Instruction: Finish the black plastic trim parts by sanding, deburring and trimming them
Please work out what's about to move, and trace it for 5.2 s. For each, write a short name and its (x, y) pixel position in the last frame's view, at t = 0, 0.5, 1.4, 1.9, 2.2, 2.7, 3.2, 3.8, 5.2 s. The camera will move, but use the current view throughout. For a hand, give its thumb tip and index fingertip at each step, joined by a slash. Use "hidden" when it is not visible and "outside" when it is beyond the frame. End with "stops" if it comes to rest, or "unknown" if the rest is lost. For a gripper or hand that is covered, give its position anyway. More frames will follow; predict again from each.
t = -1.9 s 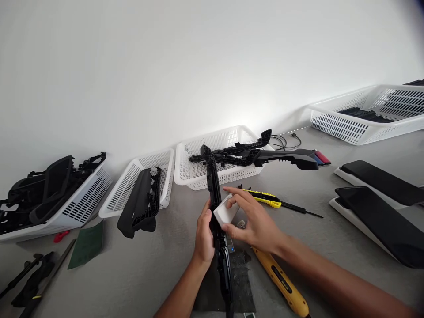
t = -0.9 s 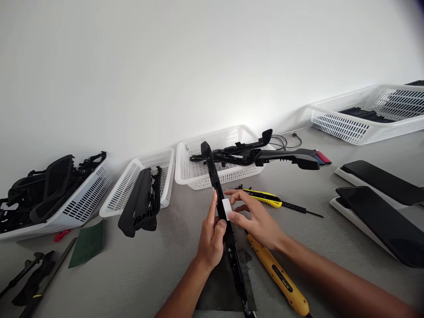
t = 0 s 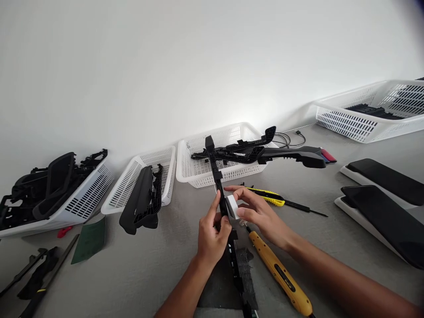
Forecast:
white sanding block: (232, 207) (232, 200) (238, 189) (232, 200) (232, 200) (234, 198) (235, 204) (231, 201) (229, 207)
left hand: (227, 215)/(219, 191) (229, 221)/(224, 193) (229, 216)/(223, 193) (230, 221)/(225, 195) (230, 221)/(225, 195) (229, 218)/(223, 193) (217, 207)/(215, 191) (217, 206)/(212, 190) (226, 218)/(216, 193)
right hand: (234, 210)/(235, 207) (235, 204)/(237, 201) (242, 194)/(249, 198) (231, 197)/(238, 208) (231, 198)/(238, 208) (231, 200)/(233, 189) (238, 223)/(226, 185) (231, 219)/(232, 196) (228, 214)/(235, 217)

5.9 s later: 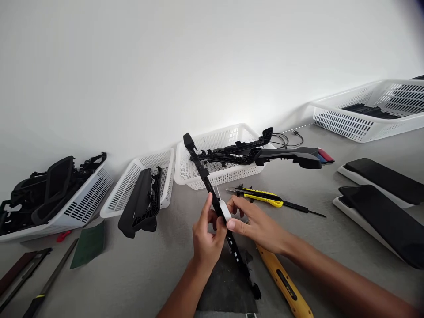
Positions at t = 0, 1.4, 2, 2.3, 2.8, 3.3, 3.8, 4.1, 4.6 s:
white sanding block: (225, 211) (228, 211) (225, 209) (227, 206) (231, 204) (230, 209) (231, 201) (232, 206) (233, 205)
left hand: (221, 218)/(210, 194) (219, 219)/(211, 195) (220, 219)/(212, 195) (224, 221)/(217, 196) (222, 217)/(214, 195) (216, 206)/(209, 189) (218, 208)/(211, 191) (224, 213)/(214, 195) (226, 216)/(216, 196)
right hand: (224, 218)/(231, 220) (225, 218)/(231, 218) (223, 214)/(233, 219) (225, 213)/(233, 215) (231, 210)/(232, 210) (230, 211)/(229, 203) (247, 190)/(244, 190) (224, 214)/(233, 201) (226, 204)/(236, 200)

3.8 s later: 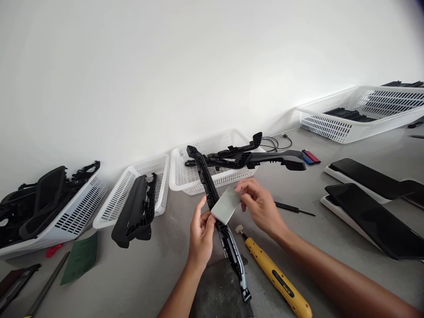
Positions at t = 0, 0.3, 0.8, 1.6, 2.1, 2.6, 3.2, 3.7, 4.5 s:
long black plastic trim part: (220, 225) (221, 225) (223, 222) (215, 217) (204, 213) (208, 214) (205, 214) (201, 212) hidden
white sanding block: (226, 205) (227, 210) (227, 208) (240, 201) (218, 221) (221, 213) (220, 215) (217, 220) (217, 217)
left hand: (213, 212)/(206, 196) (219, 217)/(210, 199) (221, 219)/(212, 200) (209, 208)/(207, 197) (197, 206)/(207, 205) (201, 208)/(211, 201) (201, 208)/(213, 222) (197, 207)/(208, 210) unknown
right hand: (241, 194)/(238, 193) (219, 217)/(228, 204) (220, 208)/(230, 204) (243, 194)/(232, 191) (227, 246)/(220, 222) (230, 235)/(218, 214) (231, 234)/(215, 215) (228, 240)/(213, 221) (221, 241)/(212, 215)

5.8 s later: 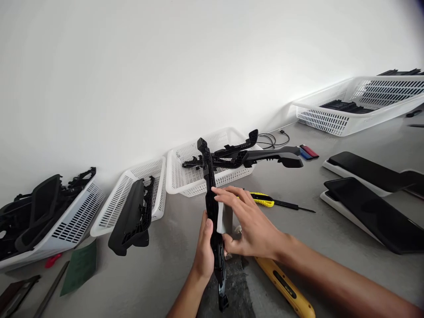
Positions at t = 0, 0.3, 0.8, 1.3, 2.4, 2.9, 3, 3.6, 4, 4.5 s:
long black plastic trim part: (213, 221) (213, 219) (214, 220) (211, 221) (206, 208) (201, 206) (199, 204) (173, 194) (166, 193) (157, 194)
white sanding block: (224, 217) (222, 223) (225, 210) (226, 209) (224, 205) stops
yellow utility knife: (261, 200) (261, 200) (261, 200) (261, 200) (249, 195) (242, 196) (233, 211) (221, 229) stops
left hand: (209, 217)/(218, 207) (212, 218)/(219, 208) (210, 217)/(224, 218) (202, 213)/(222, 210) (206, 212)/(213, 206) (206, 213)/(212, 203) (206, 214)/(208, 202) (210, 222)/(204, 206) (210, 225)/(204, 206) (211, 226)/(205, 207)
right hand: (230, 234)/(213, 201) (230, 240)/(209, 201) (228, 221)/(214, 196) (228, 216)/(218, 196) (250, 196)/(245, 194) (238, 197)/(231, 192) (226, 208)/(219, 203) (219, 228)/(238, 237) (219, 229)/(238, 237) (220, 230)/(237, 240)

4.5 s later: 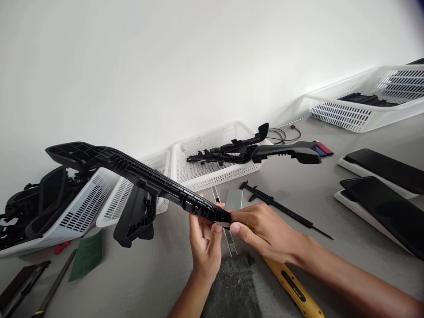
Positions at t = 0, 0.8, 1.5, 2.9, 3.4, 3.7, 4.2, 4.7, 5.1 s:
long black plastic trim part: (162, 186) (156, 190) (139, 211) (164, 172) (160, 177) (166, 167) (186, 159) (187, 159) (172, 165)
yellow utility knife: (239, 227) (240, 227) (240, 226) (254, 214) (260, 196) (257, 215) (257, 228) (256, 231) (257, 196)
left hand: (218, 221)/(212, 202) (218, 222)/(204, 199) (226, 229)/(206, 205) (233, 234)/(218, 199) (226, 230)/(208, 196) (225, 228)/(224, 209) (222, 227)/(228, 208) (224, 228)/(228, 207) (216, 227)/(218, 200)
right hand: (229, 226)/(244, 237) (229, 227)/(247, 238) (230, 225)/(249, 239) (229, 231)/(239, 236) (236, 193)/(252, 207) (231, 224)/(229, 228) (231, 231)/(223, 232) (235, 229)/(229, 233) (244, 194)/(245, 202)

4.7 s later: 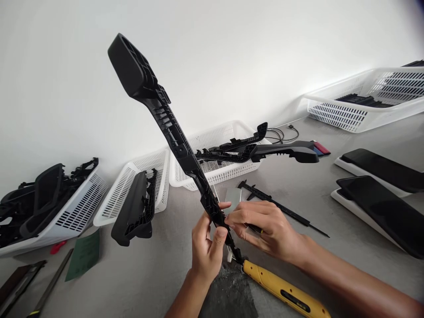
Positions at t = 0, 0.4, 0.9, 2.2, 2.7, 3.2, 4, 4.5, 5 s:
long black plastic trim part: (185, 157) (171, 164) (198, 201) (224, 208) (234, 213) (233, 213) (226, 186) (228, 194) (214, 191)
white sanding block: (233, 197) (233, 197) (233, 197) (230, 210) (223, 229) (226, 216) (236, 217) (219, 236) (222, 237)
yellow utility knife: (254, 229) (255, 195) (277, 200) (281, 204) stops
left hand: (223, 226)/(227, 205) (214, 225)/(216, 199) (191, 204)/(211, 198) (223, 216)/(229, 217) (230, 226)/(232, 222) (228, 220)/(233, 225) (220, 212)/(229, 217) (224, 219)/(226, 222) (205, 206)/(216, 207)
right hand: (233, 227)/(228, 231) (242, 193)/(243, 201) (252, 198)/(243, 185) (218, 247)/(229, 215) (219, 266)/(226, 222) (218, 254)/(226, 213) (228, 246)/(240, 214) (220, 259)/(221, 230) (219, 266)/(214, 231)

